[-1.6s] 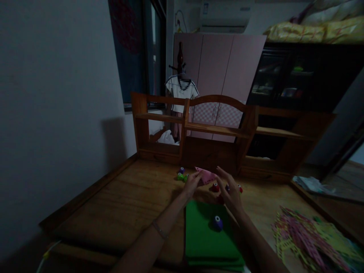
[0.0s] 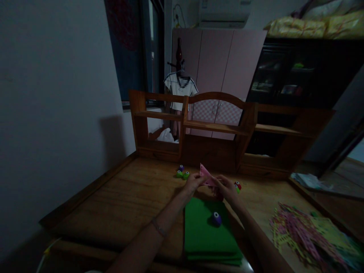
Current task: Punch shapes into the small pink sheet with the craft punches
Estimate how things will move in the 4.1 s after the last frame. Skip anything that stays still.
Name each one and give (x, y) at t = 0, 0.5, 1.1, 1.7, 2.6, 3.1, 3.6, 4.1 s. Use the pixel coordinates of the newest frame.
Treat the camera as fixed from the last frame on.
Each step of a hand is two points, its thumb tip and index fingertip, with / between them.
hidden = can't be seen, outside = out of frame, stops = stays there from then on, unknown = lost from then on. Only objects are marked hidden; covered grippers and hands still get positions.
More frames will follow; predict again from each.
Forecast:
small pink sheet: (206, 176) (195, 170) (199, 171) (202, 172) (205, 175) (205, 178) (206, 180) (205, 181)
red craft punch: hidden hidden (219, 176) (215, 175) (214, 177) (214, 177) (213, 180) (212, 182)
left hand: (209, 176)/(208, 176) (198, 171)/(196, 169) unknown
right hand: (215, 179)/(213, 181) (217, 191)/(224, 191) (220, 177)/(219, 175) (220, 177)/(217, 175) (215, 180)/(213, 175) (214, 180)/(214, 173) (214, 182)/(209, 182) (215, 180)/(212, 183)

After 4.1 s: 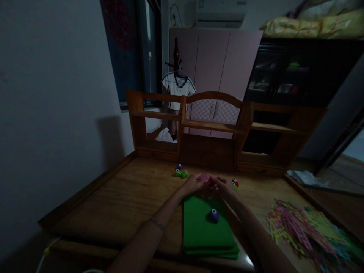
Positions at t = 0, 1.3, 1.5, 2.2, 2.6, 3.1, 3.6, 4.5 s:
left hand: (208, 181)/(207, 182) (214, 185)/(215, 178) (215, 185)/(216, 178) (213, 180)/(213, 177) (208, 175)/(207, 178) (205, 173)/(205, 176) (203, 171)/(203, 175) (206, 175)/(206, 177)

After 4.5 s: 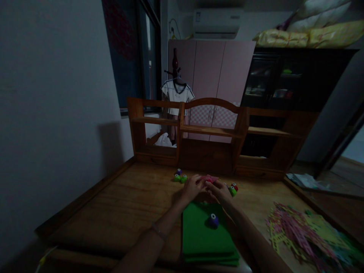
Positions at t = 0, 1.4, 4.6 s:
right hand: (209, 184)/(207, 183) (210, 186)/(208, 184) (216, 182)/(215, 179)

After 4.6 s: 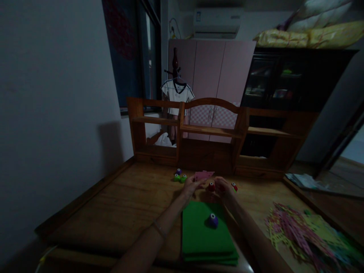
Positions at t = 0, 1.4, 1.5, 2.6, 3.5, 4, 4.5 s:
right hand: (216, 182)/(214, 179) (213, 181)/(213, 181) (213, 182)/(212, 182) (216, 179)/(215, 181) (224, 178)/(216, 175) (220, 175)/(214, 181) (216, 177)/(212, 180)

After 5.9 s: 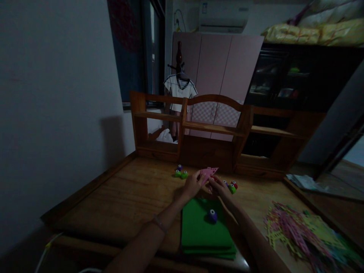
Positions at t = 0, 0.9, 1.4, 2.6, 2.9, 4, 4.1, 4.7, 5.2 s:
left hand: (206, 176)/(207, 175) (206, 177)/(209, 175) (207, 177)/(209, 177) (215, 185)/(215, 183) (215, 184)/(215, 185) (205, 175)/(205, 182) (204, 174)/(204, 181) (201, 170)/(205, 177) (203, 171)/(204, 180)

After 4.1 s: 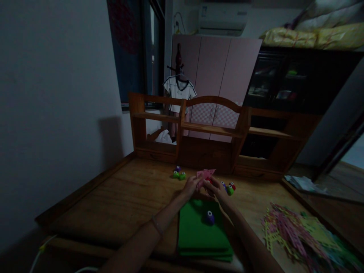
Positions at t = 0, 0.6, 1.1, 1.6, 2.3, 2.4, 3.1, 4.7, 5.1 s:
left hand: (202, 175)/(202, 182) (199, 172)/(203, 178) (201, 172)/(202, 181) (204, 176)/(204, 185) (205, 177)/(206, 186) (204, 177)/(206, 186) (207, 178)/(211, 187) (203, 174)/(210, 180) (202, 176)/(206, 181)
right hand: (207, 183)/(205, 182) (206, 182)/(202, 178) (206, 181)/(203, 180) (207, 181)/(206, 182) (205, 186)/(203, 184) (205, 186)/(203, 185) (208, 183)/(206, 184) (205, 184)/(203, 190) (203, 183)/(201, 190)

